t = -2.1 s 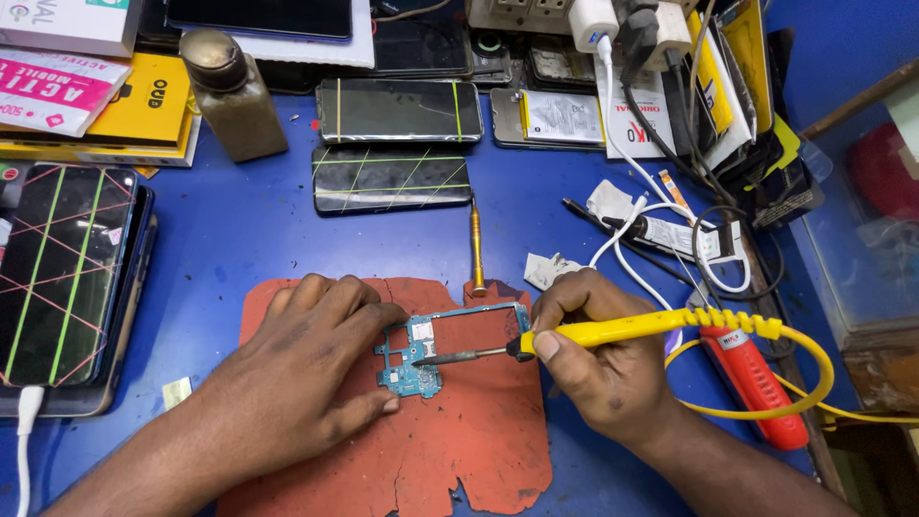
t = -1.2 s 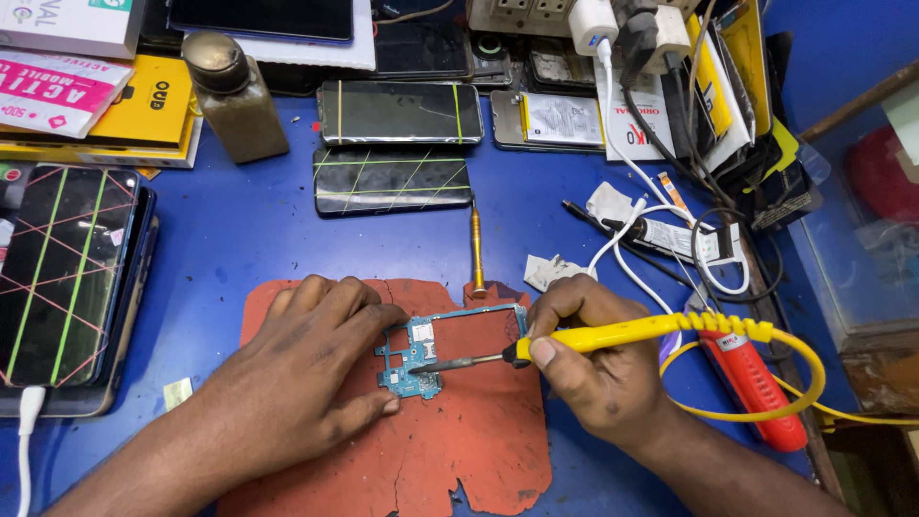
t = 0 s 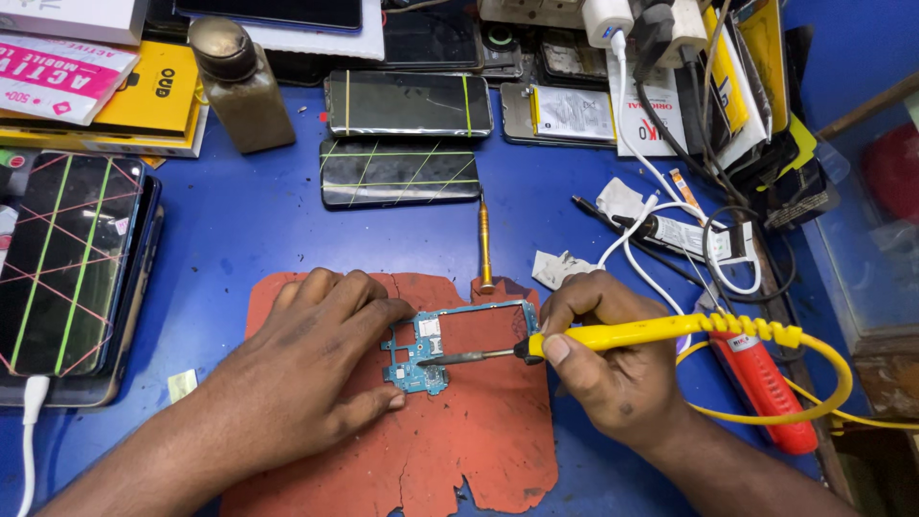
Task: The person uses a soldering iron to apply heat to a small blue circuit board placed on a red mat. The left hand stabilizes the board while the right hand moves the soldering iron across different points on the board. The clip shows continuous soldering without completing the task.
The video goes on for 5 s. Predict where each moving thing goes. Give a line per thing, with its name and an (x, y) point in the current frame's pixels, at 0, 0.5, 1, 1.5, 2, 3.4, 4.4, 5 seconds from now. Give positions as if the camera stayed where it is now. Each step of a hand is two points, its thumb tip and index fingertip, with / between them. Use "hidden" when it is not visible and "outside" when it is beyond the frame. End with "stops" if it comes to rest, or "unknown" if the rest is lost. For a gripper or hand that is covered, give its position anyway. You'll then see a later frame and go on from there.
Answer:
yellow soldering iron: (595, 336) (608, 333) (611, 330) (615, 326) (805, 48) (765, 17) (787, 25) (771, 8)
right hand: (552, 339)/(555, 334) (565, 336)/(568, 331) (566, 334)/(569, 329) (577, 327)/(574, 322) (842, 1)/(812, 33) (741, 20)/outside (755, 27)/outside (739, 20)/(744, 19)

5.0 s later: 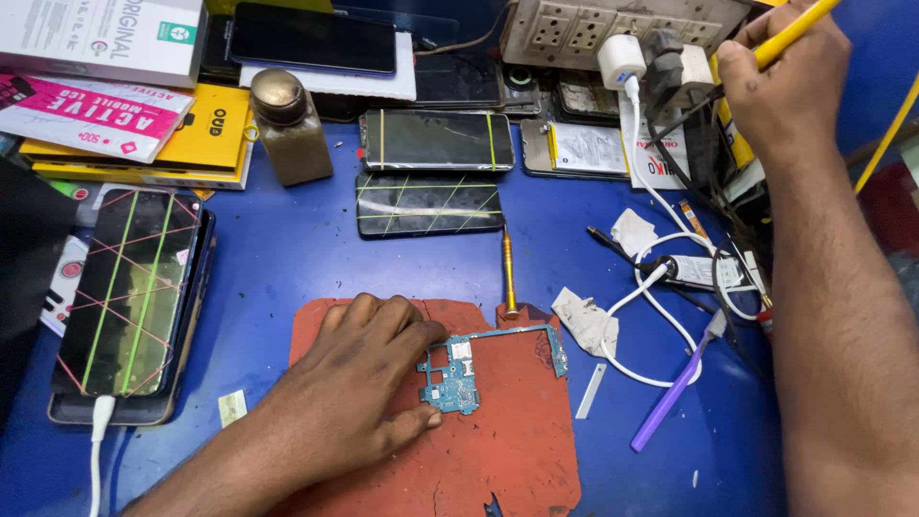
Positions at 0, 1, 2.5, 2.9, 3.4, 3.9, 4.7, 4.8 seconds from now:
yellow soldering iron: (770, 52) (775, 54) (778, 54) (781, 55) (788, 61) (797, 58) (652, 382) (651, 383)
right hand: (740, 61)/(745, 61) (757, 65)/(758, 72) (756, 58)/(757, 65) (759, 67)/(759, 68) (755, 59)/(761, 24) (772, 55)/(791, 37) (619, 366)/(608, 365) (614, 365)/(605, 367)

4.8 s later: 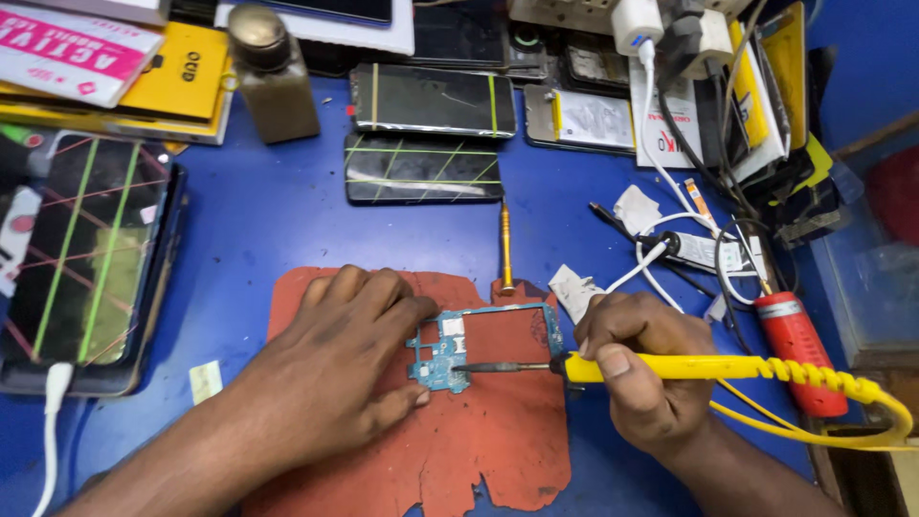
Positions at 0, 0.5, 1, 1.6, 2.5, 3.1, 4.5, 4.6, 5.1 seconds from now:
yellow soldering iron: (649, 368) (635, 347) (627, 349) (632, 346) (622, 348) (623, 348) (630, 351) (635, 348) (642, 348)
right hand: (612, 349)/(602, 350) (587, 331)/(580, 337) (581, 334)/(575, 342) (592, 329)/(582, 335) (579, 332)/(572, 338) (578, 333)/(568, 340) (586, 334)/(577, 340) (588, 333)/(579, 339) (598, 331)/(589, 340)

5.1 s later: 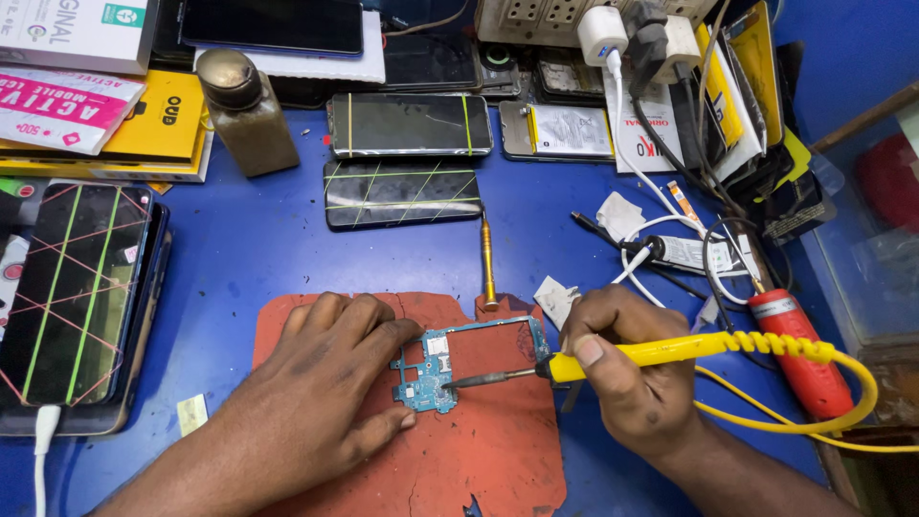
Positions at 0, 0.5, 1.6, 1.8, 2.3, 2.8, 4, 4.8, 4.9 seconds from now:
yellow soldering iron: (632, 355) (629, 360) (629, 364) (627, 364) (622, 362) (621, 360) (614, 365) (607, 371) (606, 372)
right hand: (585, 340)/(579, 350) (581, 345)/(575, 354) (583, 351)/(576, 360) (580, 353)/(573, 361) (578, 347)/(571, 356) (573, 345)/(567, 354) (569, 346)/(565, 354) (561, 356)/(557, 361) (560, 359)/(558, 362)

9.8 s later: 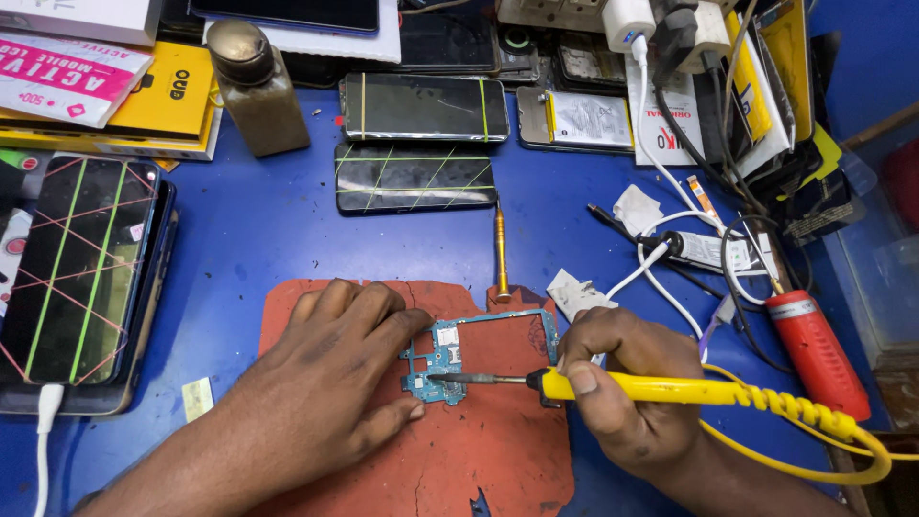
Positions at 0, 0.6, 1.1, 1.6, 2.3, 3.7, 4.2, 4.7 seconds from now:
yellow soldering iron: (623, 388) (622, 390) (623, 390) (624, 389) (625, 391) (769, 27) (795, 56) (664, 340)
left hand: (413, 417)/(422, 326) (414, 417)/(423, 325) (414, 416)/(423, 323) (414, 417)/(423, 325) (416, 416)/(424, 324) (424, 414)/(436, 320) stops
right hand: (578, 366)/(578, 366) (576, 364)/(575, 368) (577, 368)/(574, 369) (576, 371)/(575, 370) (578, 371)/(577, 370) (773, 6)/(747, 17) (824, 12)/(792, 28) (690, 306)/(670, 332)

